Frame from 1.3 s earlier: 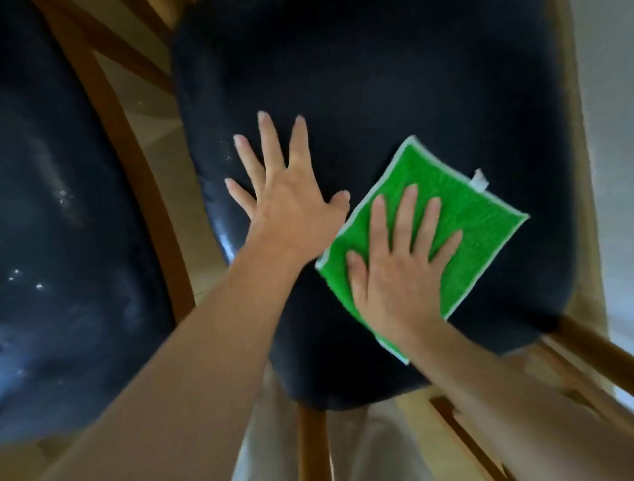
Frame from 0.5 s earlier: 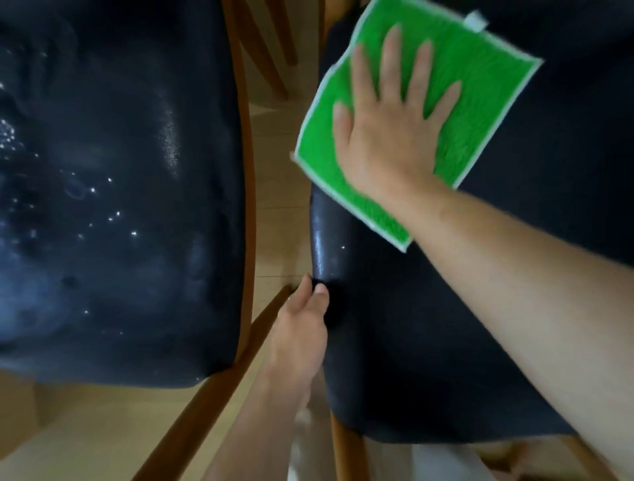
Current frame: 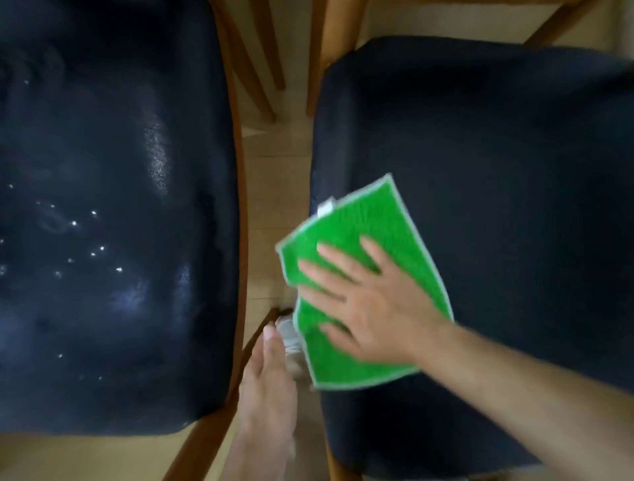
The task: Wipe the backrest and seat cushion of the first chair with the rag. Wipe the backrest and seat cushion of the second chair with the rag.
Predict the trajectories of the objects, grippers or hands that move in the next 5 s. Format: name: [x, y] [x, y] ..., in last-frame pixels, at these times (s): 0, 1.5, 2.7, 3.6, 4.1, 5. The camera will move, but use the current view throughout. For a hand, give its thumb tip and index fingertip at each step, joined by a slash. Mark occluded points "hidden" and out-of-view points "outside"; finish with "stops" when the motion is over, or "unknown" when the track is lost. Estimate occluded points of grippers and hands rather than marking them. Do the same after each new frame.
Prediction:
green rag with white trim: [362, 288] [588, 160] [517, 103] [607, 242] [455, 345] [492, 412]
left hand: [267, 323]/[278, 315] [456, 237]/[349, 142] [462, 255]/[346, 150] [479, 244]/[357, 130] [424, 243]/[381, 207] [458, 390]/[468, 395]
right hand: [320, 322]/[301, 283] [579, 118]/[618, 83] [487, 50]/[502, 33] [599, 210]/outside [376, 321]/[458, 295] [470, 403]/[476, 388]

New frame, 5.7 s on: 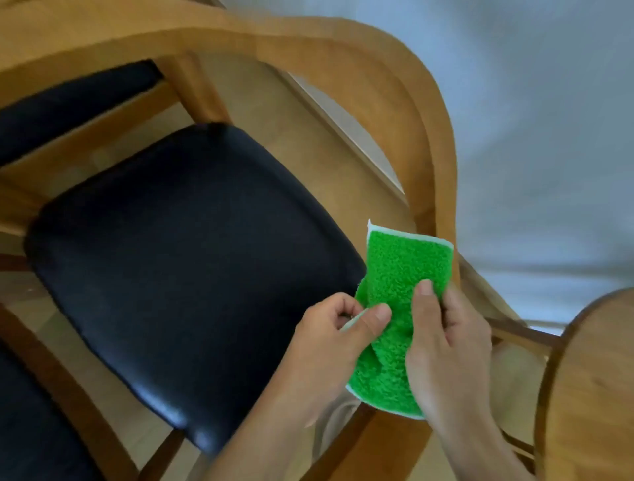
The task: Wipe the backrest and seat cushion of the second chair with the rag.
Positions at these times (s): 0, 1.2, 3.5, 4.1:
green rag with white trim: [401, 319] [396, 92] [12, 21] outside
left hand: [391, 309]/[371, 333] [469, 259]/[433, 276] [151, 101]/[141, 91] outside
right hand: [420, 284]/[403, 305] [395, 43]/[390, 7] outside outside

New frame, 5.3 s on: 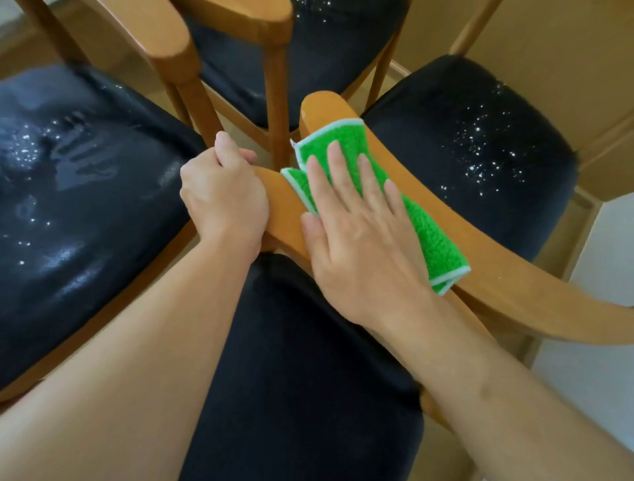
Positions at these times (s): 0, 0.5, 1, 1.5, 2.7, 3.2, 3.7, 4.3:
green rag with white trim: [374, 208] [348, 141] [381, 227] [356, 165] [329, 186] [364, 268] [524, 268] [578, 298]
left hand: [210, 138]/[259, 154] [209, 139]/[257, 158] [203, 137]/[258, 157] [206, 139]/[257, 158] [209, 124]/[240, 151] unknown
right hand: [307, 209]/[317, 153] [281, 126]/[278, 125] [318, 218]/[313, 180] [294, 154]/[279, 138] [284, 182]/[260, 149] [350, 280]/[332, 231] [489, 282]/[488, 230] [555, 299]/[536, 248]

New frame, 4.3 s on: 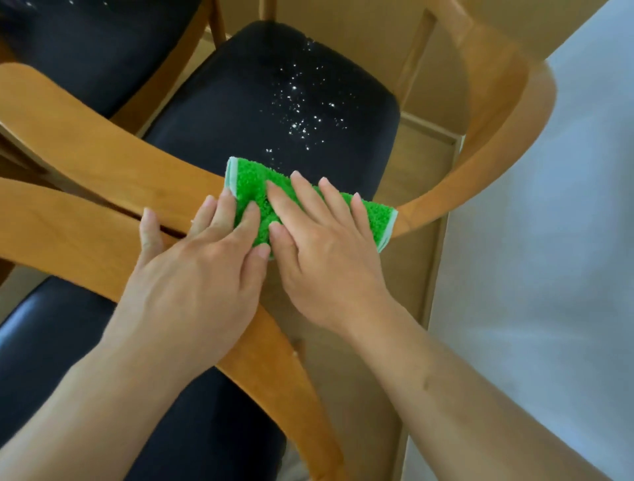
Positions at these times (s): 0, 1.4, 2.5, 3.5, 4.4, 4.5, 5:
green rag with white trim: [305, 213] [498, 140] outside outside outside outside outside
left hand: [263, 238]/[259, 194] [337, 190]/[328, 207] [348, 172]/[347, 184] outside [322, 2]/outside [323, 6]/[330, 0] [303, 46]/[311, 41]
right hand: [280, 220]/[272, 178] [458, 151]/[450, 131] [428, 8]/outside outside outside outside outside

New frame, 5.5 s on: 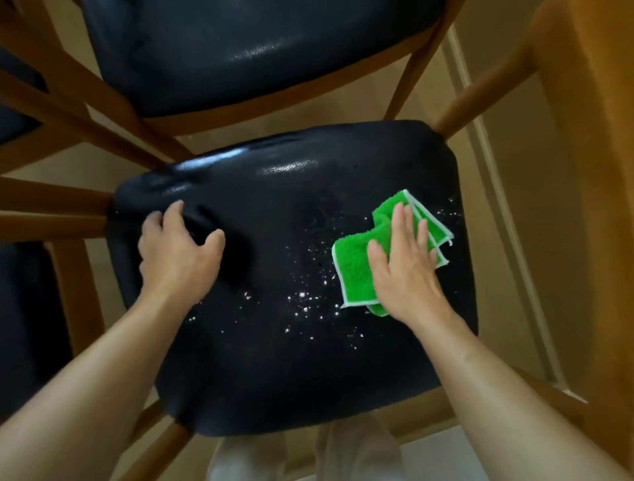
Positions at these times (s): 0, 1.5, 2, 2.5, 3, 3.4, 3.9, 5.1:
green rag with white trim: [388, 256] [304, 288] [273, 265] [318, 184] [198, 179] [365, 150] [157, 198] [225, 344]
left hand: [218, 225]/[173, 198] [243, 226]/[150, 197] [243, 225]/[152, 194] [243, 226]/[148, 195] [219, 208]/[150, 189] [242, 223]/[143, 190] [97, 219]/[86, 213] [110, 211]/[137, 214]
right hand: [371, 241]/[397, 203] [280, 299]/[273, 253] [240, 280]/[249, 234] [290, 182]/[308, 147] [149, 185]/[154, 156] [340, 119]/[365, 112] [129, 230]/[117, 185] [227, 359]/[201, 334]

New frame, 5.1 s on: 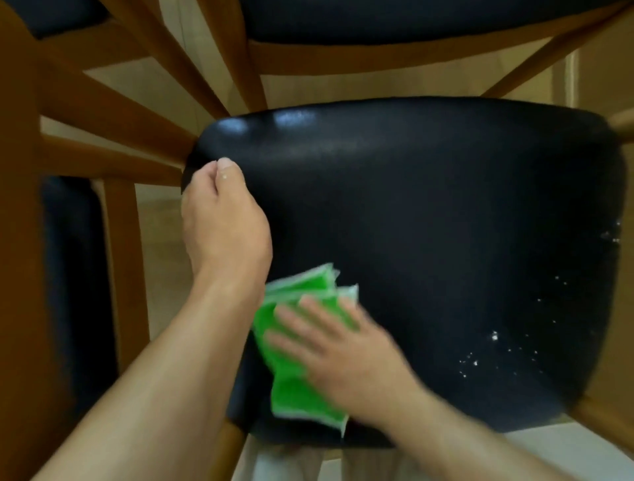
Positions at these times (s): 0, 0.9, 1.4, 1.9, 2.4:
green rag with white trim: [309, 347] [307, 360] [225, 218] [407, 272] [393, 366]
left hand: [222, 161]/[245, 170] [203, 241]/[242, 257] [150, 288]/[185, 291] [262, 261]/[280, 260] [420, 235]/[318, 213]
right hand: [311, 365]/[280, 329] [304, 377]/[272, 340] [183, 259]/[180, 207] [383, 285]/[385, 232] [348, 410]/[393, 330]

